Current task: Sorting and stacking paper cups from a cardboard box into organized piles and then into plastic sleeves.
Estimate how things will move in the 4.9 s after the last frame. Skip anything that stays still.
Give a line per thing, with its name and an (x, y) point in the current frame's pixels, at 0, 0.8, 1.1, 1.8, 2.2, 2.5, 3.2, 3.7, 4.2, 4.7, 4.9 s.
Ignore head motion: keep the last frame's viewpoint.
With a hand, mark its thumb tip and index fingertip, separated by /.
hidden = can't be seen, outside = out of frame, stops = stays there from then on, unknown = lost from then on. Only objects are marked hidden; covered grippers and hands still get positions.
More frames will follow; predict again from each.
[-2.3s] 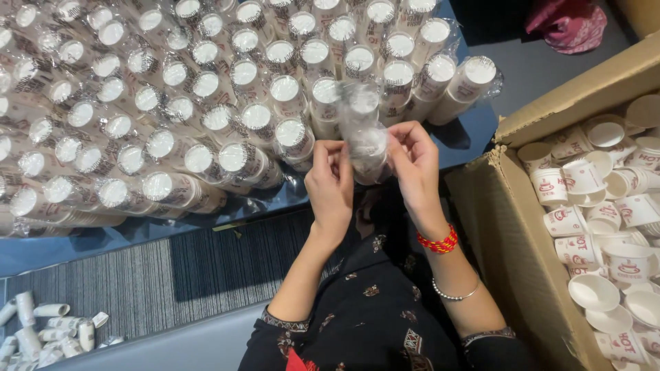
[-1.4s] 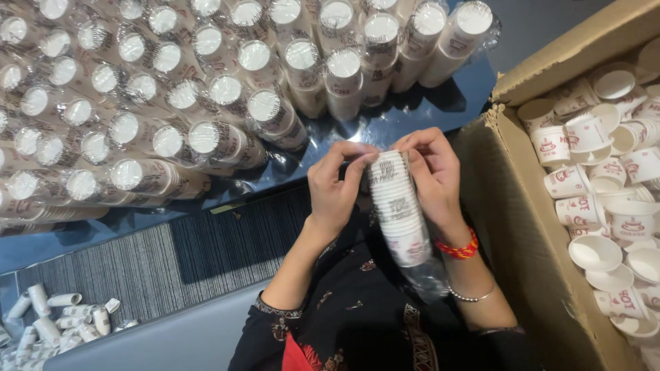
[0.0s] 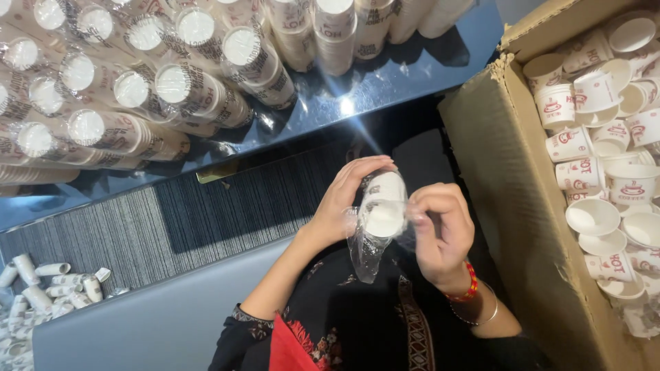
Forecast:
stack of paper cups in clear plastic sleeve: (383, 204) (378, 185) (368, 209) (351, 168) (335, 155) (318, 136) (305, 16) stops
white paper cup with red print: hidden hidden hidden hidden hidden hidden hidden hidden hidden (631, 150) outside
left hand: (389, 213)/(385, 162) (398, 200)/(368, 160) (386, 215)/(374, 135) (386, 168)/(362, 144) (380, 158)/(366, 149) (353, 149)/(338, 129) (379, 219)/(334, 165) (456, 276)/(477, 224) (451, 246)/(484, 230) (379, 141)/(436, 147) (376, 146)/(430, 148)
right hand: (407, 202)/(408, 200) (383, 200)/(387, 180) (390, 187)/(386, 183) (394, 178)/(376, 170) (379, 185)/(369, 160) (341, 157)/(350, 121) (332, 119)/(363, 85) (325, 156)/(298, 86) outside (627, 160)/(638, 149) outside

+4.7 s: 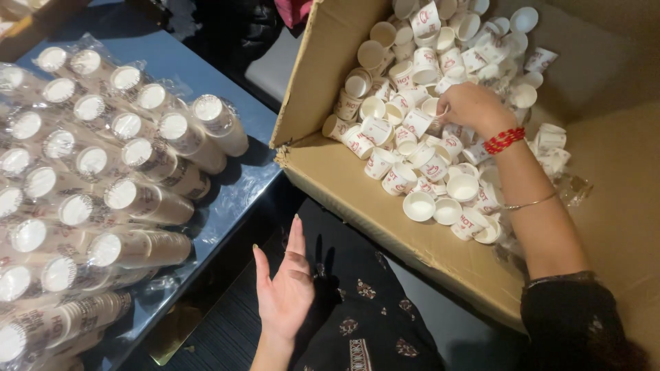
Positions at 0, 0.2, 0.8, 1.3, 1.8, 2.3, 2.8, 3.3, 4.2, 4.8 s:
white paper cup with red print: (437, 115) (449, 80) (473, 61) (486, 44) (320, 245) (323, 255) hidden hidden hidden hidden
white paper cup with red print: hidden hidden hidden hidden hidden (407, 104) (330, 245) (319, 243) hidden hidden
left hand: (253, 247)/(296, 220) (254, 251)/(293, 223) (250, 246)/(283, 213) (306, 250)/(308, 214) (339, 251)/(323, 214) (344, 259)/(321, 235) (343, 263)/(306, 225) (338, 259)/(306, 225) (337, 260)/(307, 227) (339, 257)/(303, 219)
right hand: (440, 123)/(441, 111) (455, 86)/(457, 79) (491, 49)/(492, 48) (499, 43)/(501, 46) (338, 179)/(341, 180) (405, 118)/(402, 95) (346, 253)/(323, 216) (385, 109)/(387, 102) (397, 127)/(407, 103) (332, 239)/(325, 231)

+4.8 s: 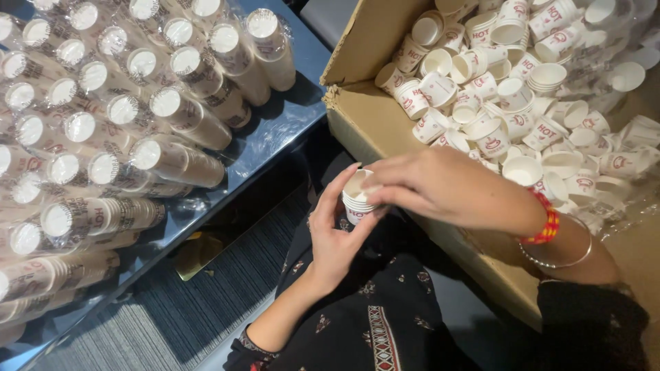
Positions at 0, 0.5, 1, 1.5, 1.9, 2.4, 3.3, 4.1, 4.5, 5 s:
unwrapped stack of paper cups: (360, 200) (361, 196) (368, 196) (375, 195) (371, 198) (364, 189) (368, 187) (358, 178) stops
white paper cup with red print: hidden (435, 72) (371, 182) hidden hidden hidden hidden hidden hidden hidden
white paper cup with red print: hidden hidden (406, 94) (412, 109) (375, 181) hidden hidden hidden hidden hidden
white paper cup with red print: hidden hidden hidden hidden hidden hidden hidden hidden (476, 105) (374, 157)
left hand: (382, 211)/(353, 163) (380, 209)/(353, 162) (385, 213)/(354, 161) (388, 211)/(360, 160) (391, 215)/(358, 162) (381, 205)/(357, 157) (386, 202)/(359, 155) (377, 194)/(348, 145) (374, 198)/(348, 145) (382, 202)/(342, 138)
right hand: (383, 190)/(374, 181) (427, 89)/(436, 58) (361, 197)/(349, 144) (425, 114)/(425, 99) (393, 191)/(389, 176) (435, 146)/(427, 140) (483, 145)/(487, 125) (460, 109)/(459, 88) (467, 99)/(473, 90) (395, 178)/(395, 169)

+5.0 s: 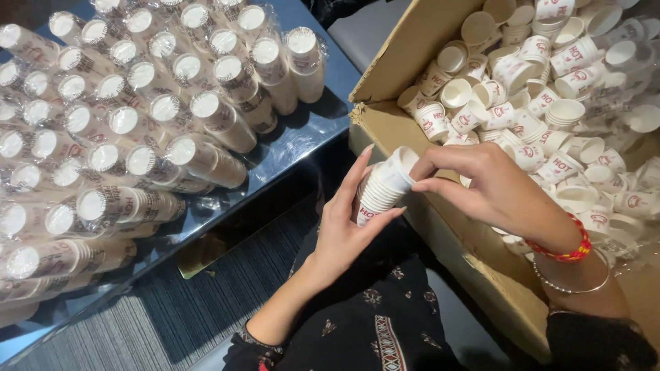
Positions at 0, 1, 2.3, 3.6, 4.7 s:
unwrapped stack of paper cups: (379, 193) (376, 199) (385, 201) (389, 203) (390, 202)
left hand: (400, 214)/(369, 149) (394, 212)/(378, 167) (401, 215)/(384, 169) stops
right hand: (418, 191)/(418, 183) (467, 124)/(471, 111) (422, 137)/(416, 108) (519, 77)/(525, 79) (459, 107)/(464, 107)

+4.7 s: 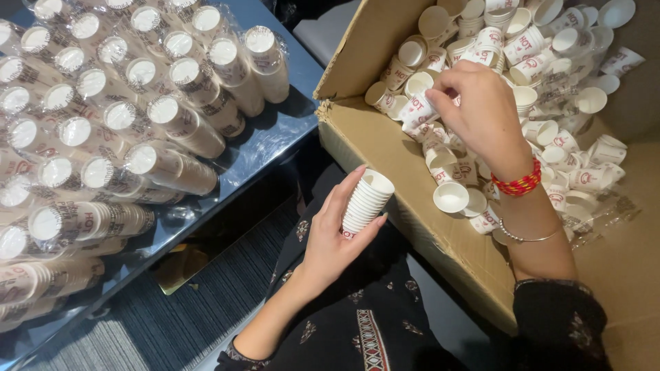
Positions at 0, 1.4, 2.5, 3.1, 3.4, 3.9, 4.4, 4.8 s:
unwrapped stack of paper cups: (366, 203) (361, 203) (367, 212) (362, 211) (360, 208) (366, 220) (354, 208) (353, 207)
white paper cup with red print: (420, 111) (372, 160) (377, 197) hidden hidden hidden hidden hidden
white paper cup with red print: hidden hidden hidden (412, 127) (407, 119) (377, 204) hidden hidden
left hand: (381, 220)/(360, 168) (380, 219)/(340, 160) (382, 231)/(359, 177) (380, 233)/(361, 176) (380, 229)/(359, 174) (386, 241)/(350, 173) (369, 229)/(342, 172) (371, 226)/(342, 169)
right hand: (426, 101)/(431, 101) (399, 156)/(393, 160) (391, 169)/(378, 153) (413, 141)/(406, 112) (405, 124)/(408, 107) (370, 198)/(357, 174) (455, 116)/(459, 92) (469, 152)/(462, 126)

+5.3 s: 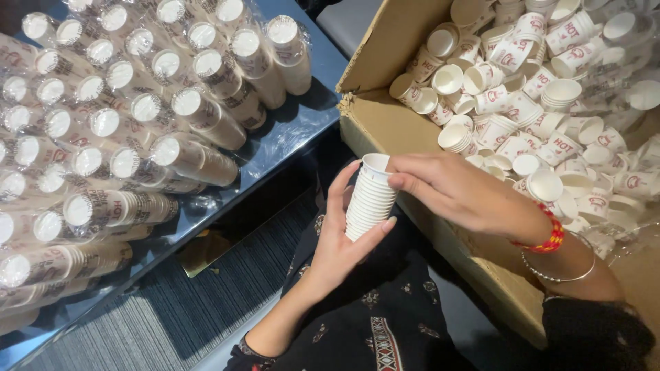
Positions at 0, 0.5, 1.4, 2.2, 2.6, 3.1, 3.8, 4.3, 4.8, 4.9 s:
unwrapped stack of paper cups: (370, 204) (340, 200) (240, 136) (247, 132) stops
white paper cup with red print: hidden hidden hidden (403, 88) (433, 43) (218, 123) (239, 120) stops
left hand: (388, 225)/(351, 160) (372, 236)/(314, 172) (269, 147)/(227, 137) (311, 208)/(285, 191) (286, 212)/(263, 199) (282, 224)/(261, 214) (270, 167)/(230, 150) (258, 185)/(232, 178) (278, 209)/(274, 211) (281, 209)/(277, 211)
right hand: (393, 181)/(397, 183) (385, 167)/(360, 164) (419, 128)/(411, 86) (420, 106)/(403, 80) (415, 66)/(433, 23) (232, 132)/(201, 110) (384, 91)/(389, 63) unknown

